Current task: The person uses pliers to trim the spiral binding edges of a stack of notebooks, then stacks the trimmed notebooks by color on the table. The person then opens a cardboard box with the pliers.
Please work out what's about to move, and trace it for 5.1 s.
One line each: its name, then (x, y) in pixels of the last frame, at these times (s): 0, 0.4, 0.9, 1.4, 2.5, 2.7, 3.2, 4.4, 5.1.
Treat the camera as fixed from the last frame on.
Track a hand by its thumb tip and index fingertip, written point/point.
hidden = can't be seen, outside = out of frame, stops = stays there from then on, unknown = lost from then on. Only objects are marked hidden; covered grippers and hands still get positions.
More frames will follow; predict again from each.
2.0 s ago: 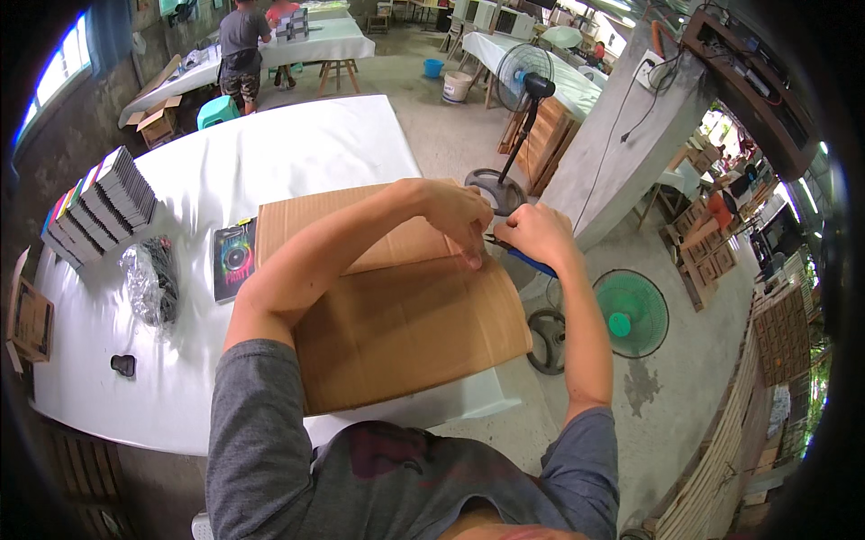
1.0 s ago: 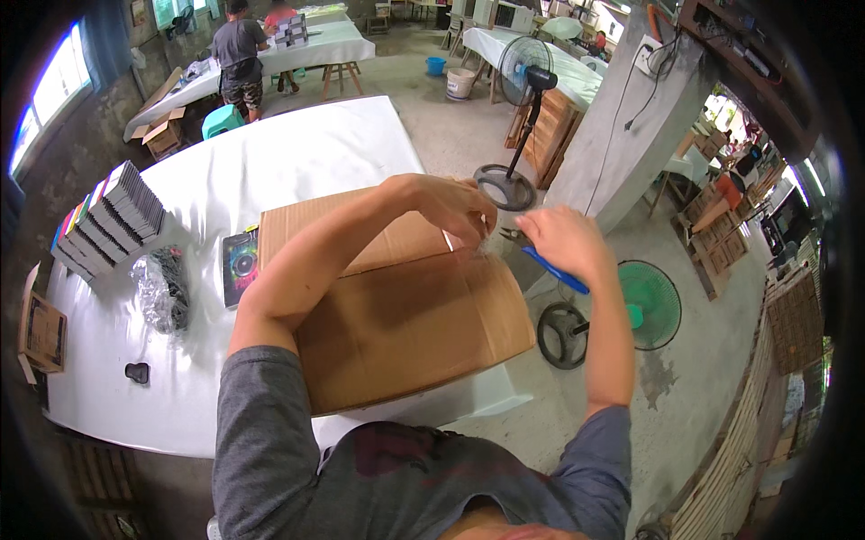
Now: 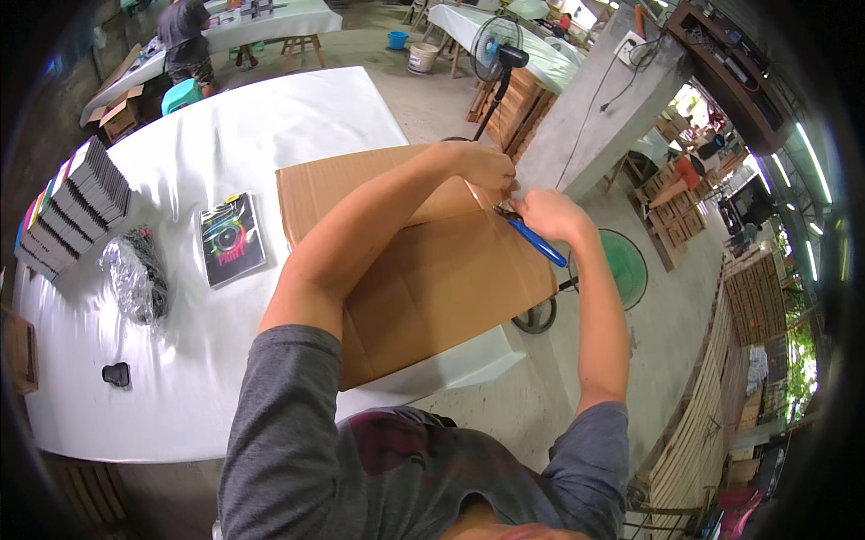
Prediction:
blue-handled pliers: (531, 236) (515, 251) (506, 252) (511, 261) (285, 355) (280, 375) (230, 352) (263, 324) (271, 294)
large cardboard box with blue print: (416, 263) (413, 263) (404, 260) (398, 246) (375, 249) (392, 251) (388, 236) (357, 253) (358, 236)
left hand: (508, 188)/(503, 185) (505, 206)/(502, 172) (405, 212)/(437, 173) (321, 85)/(321, 70) (379, 250)/(394, 215) (404, 240)/(408, 212) (353, 194)/(391, 226) (329, 158)/(392, 232) (282, 163)/(384, 223)
right hand: (517, 210)/(523, 217) (524, 218)/(523, 223) (514, 208)/(516, 225) (513, 208)/(520, 231) (332, 360)/(302, 343) (317, 385)/(280, 355) (257, 355)/(246, 343) (299, 321)/(291, 313) (302, 301)/(298, 296)

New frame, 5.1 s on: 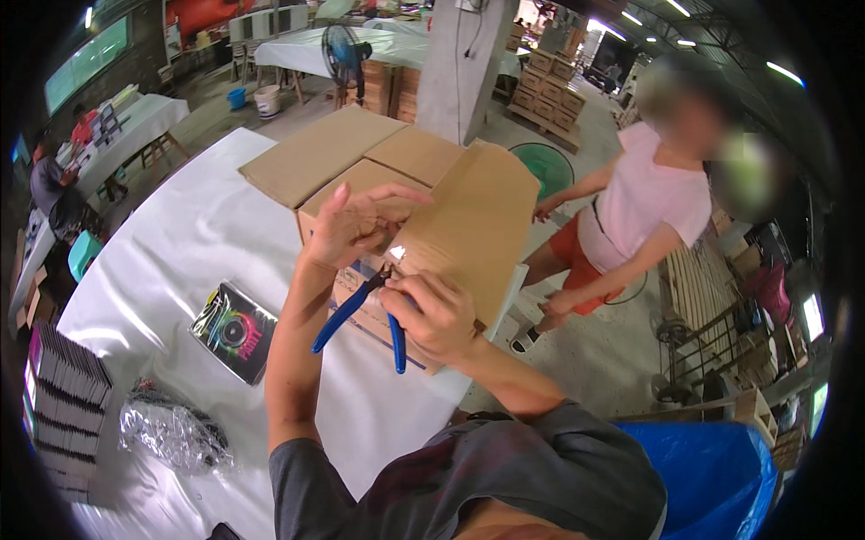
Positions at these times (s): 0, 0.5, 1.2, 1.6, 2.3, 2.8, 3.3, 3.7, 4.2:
blue-handled pliers: (369, 308) (363, 309) (361, 308) (385, 321) (701, 308) (532, 378) (335, 453) (313, 482) (313, 482)
large cardboard box with blue print: (403, 223) (403, 229) (398, 228) (392, 237) (403, 249) (409, 244) (409, 244) (409, 244) (409, 236)
left hand: (336, 180)/(418, 201) (345, 186)/(421, 204) (360, 189)/(423, 213) (387, 168)/(415, 172) (541, 352)/(545, 327) (498, 382)/(506, 373) (421, 482)/(419, 466) (414, 451)/(415, 437) (308, 320)/(291, 306)
right hand: (391, 301)/(389, 296) (380, 295)/(390, 301) (385, 293)/(384, 295) (408, 299)/(402, 291) (694, 264)/(687, 270) (502, 399)/(508, 377) (356, 455)/(329, 453) (372, 436)/(365, 433) (506, 317)/(502, 316)

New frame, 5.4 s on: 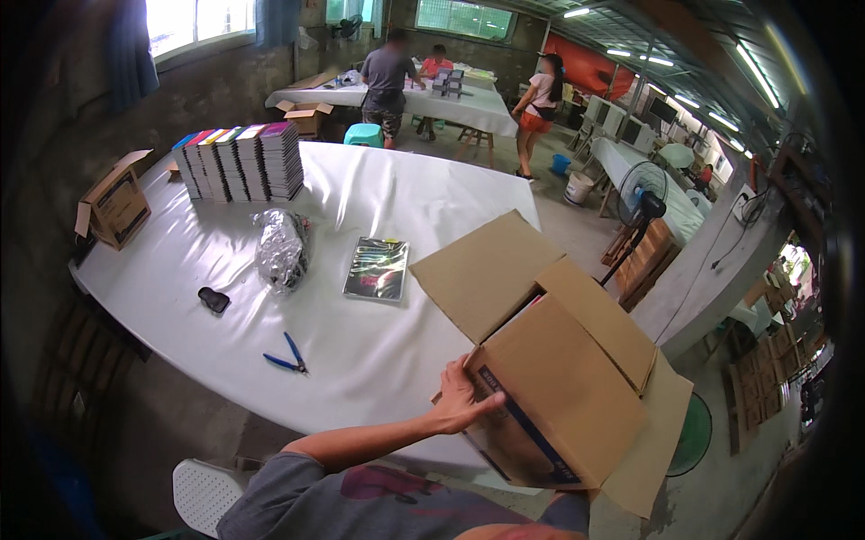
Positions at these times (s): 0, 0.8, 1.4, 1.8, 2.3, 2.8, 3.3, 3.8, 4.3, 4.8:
large cardboard box with blue print: (557, 371) (555, 366) (546, 369) (564, 377) (543, 363) (552, 361) (537, 346) (560, 375) (571, 370) (564, 367)
left hand: (501, 393)/(470, 350) (518, 301)/(512, 288) (495, 293)/(493, 294) (612, 355)/(621, 332) (531, 340)/(515, 315) (474, 412)/(514, 354) (455, 390)/(503, 315) (536, 336)/(547, 277) (539, 332)/(550, 282) (504, 380)/(507, 333)
right hand: (546, 449)/(548, 441) (567, 505)/(574, 501) (582, 465)/(596, 453) (690, 490)/(698, 465) (649, 481)/(655, 473) (590, 464)/(613, 457) (628, 445)/(674, 430) (660, 391)/(661, 362) (672, 391)/(665, 401) (678, 423)/(665, 420)

